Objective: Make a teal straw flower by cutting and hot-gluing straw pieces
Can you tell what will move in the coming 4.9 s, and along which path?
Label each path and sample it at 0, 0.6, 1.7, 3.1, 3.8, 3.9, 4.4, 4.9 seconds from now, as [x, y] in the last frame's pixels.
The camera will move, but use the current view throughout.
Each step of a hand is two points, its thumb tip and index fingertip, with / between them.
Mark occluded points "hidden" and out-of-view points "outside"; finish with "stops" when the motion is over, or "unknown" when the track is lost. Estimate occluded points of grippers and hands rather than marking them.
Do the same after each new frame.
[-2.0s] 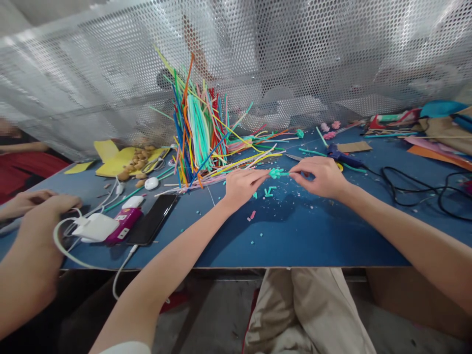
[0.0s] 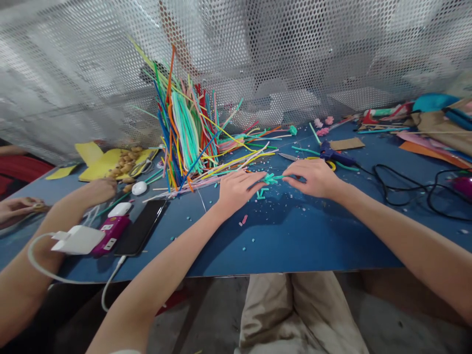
right hand: [286, 180]/[284, 179] [284, 182]/[282, 178] [280, 182]/[278, 178] [280, 181]/[279, 181] [282, 178]/[279, 171] [283, 176]/[279, 171] [283, 176]/[279, 175] [279, 184]/[275, 177]

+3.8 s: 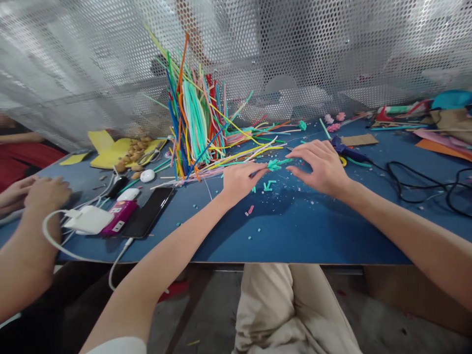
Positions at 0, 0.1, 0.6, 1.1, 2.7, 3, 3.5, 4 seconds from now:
teal pipe-cleaner flower: [274, 165] [275, 165] [273, 167] [276, 168] [266, 160] [267, 158] [266, 155] [269, 159]
red and yellow scissors: [341, 161] [341, 161] [341, 161] [341, 161] [341, 161] [316, 160] [326, 143] [313, 156]
dark blue hot glue gun: [347, 150] [347, 150] [347, 150] [347, 150] [368, 139] [376, 147] stops
left hand: [267, 171]/[266, 168] [267, 171]/[266, 168] [269, 173]/[269, 166] [270, 173]/[270, 169] [262, 165]/[260, 163] [262, 165]/[261, 161] [261, 162]/[260, 162] [258, 164]/[258, 162]
right hand: [292, 167]/[289, 160] [293, 165]/[289, 161] [292, 165]/[289, 164] [288, 173]/[285, 165] [364, 140]/[363, 136] [324, 166]/[326, 155] [327, 151]/[337, 154] [309, 172]/[313, 162]

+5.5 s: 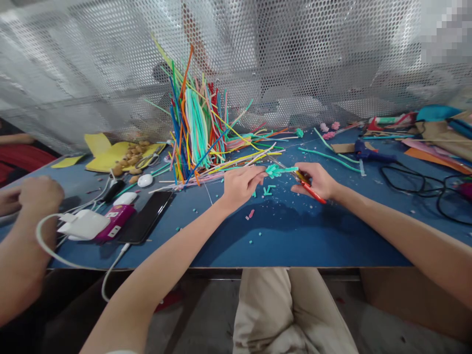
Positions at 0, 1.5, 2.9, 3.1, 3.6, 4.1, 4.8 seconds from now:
teal pipe-cleaner flower: [274, 170] [267, 160] [268, 162] [268, 162] [275, 170] stops
red and yellow scissors: [305, 184] [341, 163] stops
short teal pipe-cleaner piece: hidden hidden [300, 168] [306, 138] [285, 169] hidden hidden
left hand: [264, 174]/[266, 174] [258, 165]/[257, 163] [258, 166]/[261, 161] [258, 167]/[260, 163] [264, 173]/[266, 170] [268, 174]/[268, 173] [265, 175]/[266, 174]
right hand: [290, 192]/[304, 182] [292, 187]/[291, 188] [304, 171]/[304, 173] [313, 139]/[308, 140] [291, 172]/[284, 160] [290, 176]/[279, 165] [293, 173]/[286, 161]

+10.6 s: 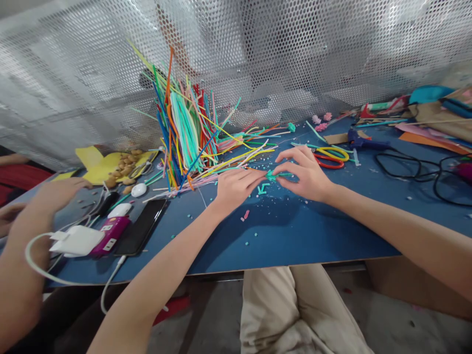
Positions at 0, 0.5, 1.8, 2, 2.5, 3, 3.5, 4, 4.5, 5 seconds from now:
teal pipe-cleaner flower: [271, 176] [271, 176] [268, 169] [267, 169] [266, 173] [266, 174] [263, 179] [258, 188] [261, 189] [264, 179]
left hand: [264, 180]/[265, 175] [264, 181]/[266, 176] [260, 175]/[261, 170] [259, 174]/[260, 167] [263, 181]/[267, 166] [266, 184]/[267, 167] [271, 187]/[265, 168] [263, 188]/[259, 186] [268, 188]/[259, 188] [268, 186]/[269, 176]
right hand: [280, 177]/[276, 175] [280, 176]/[276, 176] [283, 172]/[280, 168] [281, 170]/[279, 169] [279, 172]/[277, 171] [279, 173]/[276, 170] [277, 181]/[271, 175] [270, 189]/[270, 186] [268, 191]/[268, 187] [275, 179]/[274, 172]

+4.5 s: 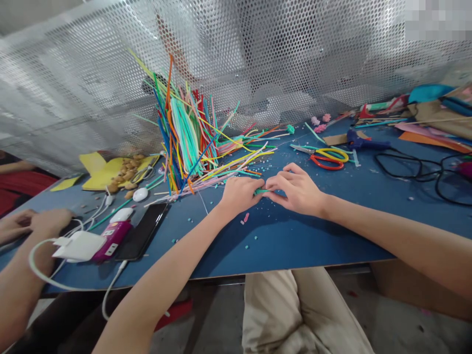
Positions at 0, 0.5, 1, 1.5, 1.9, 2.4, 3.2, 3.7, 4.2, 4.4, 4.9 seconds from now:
teal pipe-cleaner flower: [260, 192] [263, 182] [269, 173] [269, 174] [271, 175] [269, 173] [268, 174] [266, 169] [255, 162] [253, 163] [260, 168]
dark blue hot glue gun: [360, 143] [360, 143] [360, 143] [360, 143] [360, 143] [360, 143] [360, 143] [360, 143] [362, 142] [379, 112] [311, 124]
left hand: [268, 191]/[259, 190] [267, 189]/[268, 178] [262, 183]/[260, 175] [260, 180]/[262, 177] [262, 180]/[264, 177] [259, 178]/[261, 175] [260, 178]/[262, 175] [256, 173]/[256, 171] [246, 169]/[248, 166] [245, 170]/[248, 169] [251, 175]/[253, 171]
right hand: [267, 194]/[267, 190] [274, 181]/[273, 174] [281, 171]/[280, 171] [279, 175]/[278, 174] [280, 176]/[278, 175] [287, 163]/[287, 166] [279, 172]/[279, 172] [370, 124]/[362, 122] [364, 141]/[370, 136] [377, 125]/[386, 114] [320, 139]/[317, 135]

